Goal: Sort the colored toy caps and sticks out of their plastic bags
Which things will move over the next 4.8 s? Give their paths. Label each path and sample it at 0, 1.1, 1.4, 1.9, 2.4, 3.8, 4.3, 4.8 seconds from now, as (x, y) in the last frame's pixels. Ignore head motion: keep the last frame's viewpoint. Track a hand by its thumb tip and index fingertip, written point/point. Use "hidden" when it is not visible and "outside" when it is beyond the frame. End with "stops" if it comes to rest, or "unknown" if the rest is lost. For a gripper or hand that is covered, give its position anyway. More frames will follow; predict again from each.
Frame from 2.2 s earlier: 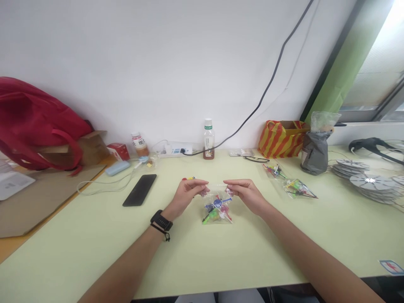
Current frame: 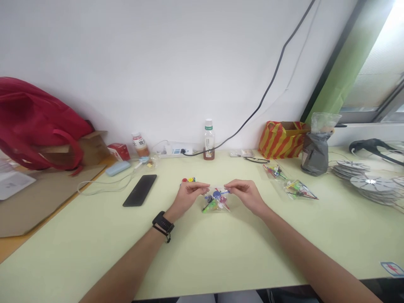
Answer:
clear plastic bag of colored toys: (216, 200) (214, 215) (216, 216) (218, 217) (224, 195) (252, 170) stops
green toy cap: hidden (188, 184) (188, 184) (188, 184) hidden (208, 195) (210, 191) (207, 191)
white toy cap: hidden hidden hidden hidden hidden (211, 203) (205, 195) (200, 196)
black toy cap: hidden (181, 190) (181, 190) (181, 190) hidden (199, 195) (202, 191) (201, 190)
red toy cap: (184, 180) (184, 180) (184, 180) (184, 180) hidden (209, 189) (211, 185) (212, 182)
blue toy cap: (182, 185) (182, 185) (182, 185) (182, 185) hidden (202, 190) (205, 185) (205, 183)
yellow toy cap: (190, 180) (190, 180) (190, 180) (190, 180) hidden (217, 189) (217, 186) (218, 183)
blue toy stick: hidden hidden hidden hidden hidden (217, 203) (218, 194) (214, 182)
left hand: (209, 189)/(210, 186) (217, 199)/(216, 201) (215, 199)/(213, 203) (216, 200)/(214, 204) (193, 174)/(193, 186) (204, 194)/(210, 185) (210, 198)/(212, 190) (208, 194)/(209, 190)
right hand: (228, 188)/(225, 188) (220, 199)/(222, 203) (224, 202)/(228, 206) (219, 202)/(221, 207) (232, 184)/(232, 187) (225, 198)/(219, 192) (231, 189)/(228, 191) (225, 194)/(223, 195)

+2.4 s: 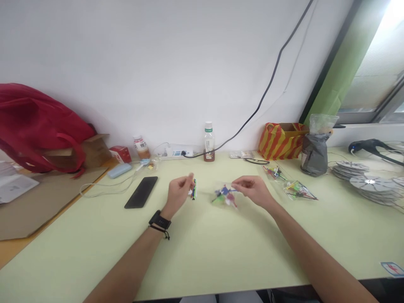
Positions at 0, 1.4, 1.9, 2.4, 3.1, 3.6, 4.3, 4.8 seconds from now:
clear plastic bag of colored toys: (225, 196) (250, 171) stops
green toy cap: hidden (208, 197) (211, 193) (208, 192) (212, 192) (215, 195) stops
white toy cap: hidden (212, 204) (205, 196) (201, 197) hidden hidden hidden hidden
blue toy stick: hidden (217, 204) (218, 195) (215, 184) stops
left hand: (194, 175)/(194, 188) (204, 196)/(211, 186) (211, 200)/(212, 191) (209, 196)/(209, 192) (218, 200)/(216, 190) (219, 201)/(218, 194) (221, 205)/(216, 201) (217, 202)/(216, 197)
right hand: (232, 186)/(233, 188) (225, 199)/(219, 194) (231, 191)/(229, 192) (225, 196)/(223, 197) (223, 192)/(223, 194) (222, 195)/(220, 195) (221, 195)/(218, 185) (222, 192)/(218, 189)

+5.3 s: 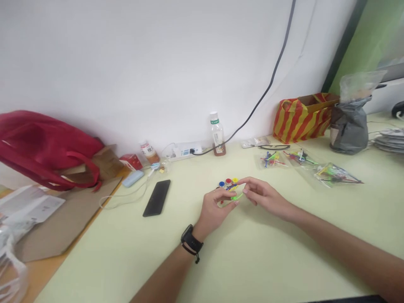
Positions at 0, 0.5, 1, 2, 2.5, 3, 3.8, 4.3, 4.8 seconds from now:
green toy cap: (235, 198) (235, 199) (241, 199) (238, 195) (241, 193) hidden hidden (272, 178) (272, 178)
green toy stick: (235, 199) (234, 201) (240, 206) (242, 197) (242, 192) (271, 158) (270, 168) (269, 175) (269, 175)
white toy cap: hidden hidden hidden hidden hidden hidden (214, 190) (220, 191) (226, 193)
white toy stick: hidden hidden hidden hidden hidden (251, 181) (246, 187) (242, 191) (241, 192)
left hand: (241, 204)/(239, 199) (240, 203)/(239, 200) (241, 200)/(242, 197) (241, 201)/(237, 194) (240, 200)/(238, 191) (224, 191)/(224, 189) (220, 191)/(217, 187) (237, 203)/(229, 208) (229, 195)/(233, 206)
right hand: (244, 190)/(237, 186) (244, 191)/(237, 189) (244, 188)/(238, 186) (242, 193)/(241, 196) (243, 191)/(243, 192) (275, 165)/(272, 167) (256, 187)/(250, 187) (255, 190)/(254, 193) (253, 190)/(253, 192)

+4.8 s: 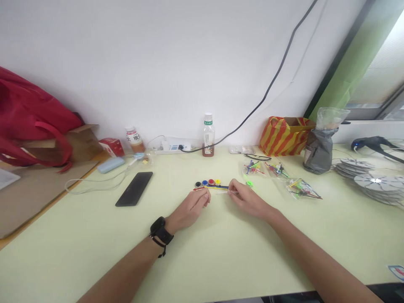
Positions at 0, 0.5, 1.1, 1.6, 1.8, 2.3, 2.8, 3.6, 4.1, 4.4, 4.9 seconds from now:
white toy cap: (206, 192) (212, 194) (216, 196) (218, 201) (217, 199) (216, 195) (216, 194) (219, 198) (246, 172) (246, 175) (247, 180)
white toy stick: (220, 194) (217, 190) (220, 195) (221, 199) (220, 198) (219, 199) (219, 198) (221, 197) (243, 169) (237, 185) (242, 179)
left hand: (209, 194)/(210, 205) (220, 204)/(220, 191) (218, 200)/(221, 193) (220, 204)/(223, 201) (221, 205)/(223, 200) (216, 197)/(217, 192) (217, 196)/(216, 191) (219, 202)/(219, 195) (198, 185)/(198, 178) (197, 188)/(200, 182) (198, 190)/(199, 181)
right hand: (231, 193)/(231, 195) (225, 192)/(222, 188) (223, 197)/(220, 193) (224, 195)/(221, 192) (224, 192)/(221, 190) (229, 190)/(224, 177) (224, 190)/(229, 200) (220, 198)/(220, 200) (245, 178)/(246, 182) (245, 191)/(246, 195) (246, 183)/(245, 180)

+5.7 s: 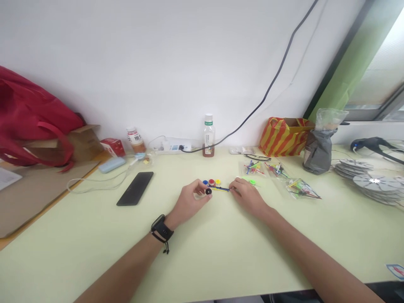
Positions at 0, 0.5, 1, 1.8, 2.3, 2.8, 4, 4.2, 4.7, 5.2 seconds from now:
black toy cap: (208, 191) (214, 200) (214, 199) (221, 204) (215, 193) (216, 199) (217, 193) stops
black toy stick: (221, 189) (220, 188) (223, 180) (222, 205) (211, 196) (217, 199) stops
left hand: (211, 194)/(209, 192) (217, 204)/(221, 197) (219, 204)/(220, 198) (226, 210)/(225, 206) (218, 199)/(217, 191) (218, 202)/(219, 198) (217, 196)/(214, 191) (218, 197)/(215, 191) (217, 195)/(215, 189) (216, 194)/(214, 188)
right hand: (234, 190)/(231, 192) (234, 190)/(231, 192) (233, 180)/(235, 181) (222, 193)/(219, 186) (223, 193)/(222, 194) (223, 193)/(223, 192) (230, 184)/(235, 203) (225, 191)/(225, 196) (226, 191)/(222, 187) (224, 192)/(233, 204)

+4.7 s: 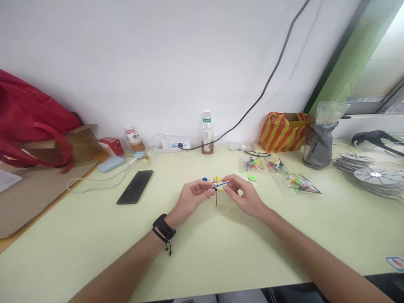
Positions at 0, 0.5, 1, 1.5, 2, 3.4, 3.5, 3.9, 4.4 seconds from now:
black toy cap: (215, 189) (215, 190) (216, 189) (243, 165) (239, 187) (241, 182) (241, 182) (241, 182) hidden
black toy stick: (217, 192) (216, 195) (217, 192) (242, 161) (236, 185) (242, 181) (242, 181) (242, 181) hidden
red toy stick: hidden hidden hidden hidden hidden (203, 190) (202, 188) (208, 182) (217, 194)
yellow toy stick: (220, 189) (220, 189) (220, 189) (220, 189) (220, 189) (212, 194) (212, 195) hidden hidden
left hand: (216, 193)/(214, 186) (214, 191)/(213, 186) (216, 194)/(214, 189) (210, 192)/(215, 185) (213, 199)/(219, 186) (203, 189)/(205, 190) (202, 187)/(203, 189) (207, 184)/(207, 186) (207, 189)/(211, 191)
right hand: (225, 188)/(221, 185) (222, 189)/(232, 201) (219, 194)/(218, 193) (248, 169)/(245, 168) (243, 188)/(244, 193) (220, 211)/(216, 200) (220, 209)/(218, 200) (217, 204)/(211, 190) (224, 186)/(223, 185)

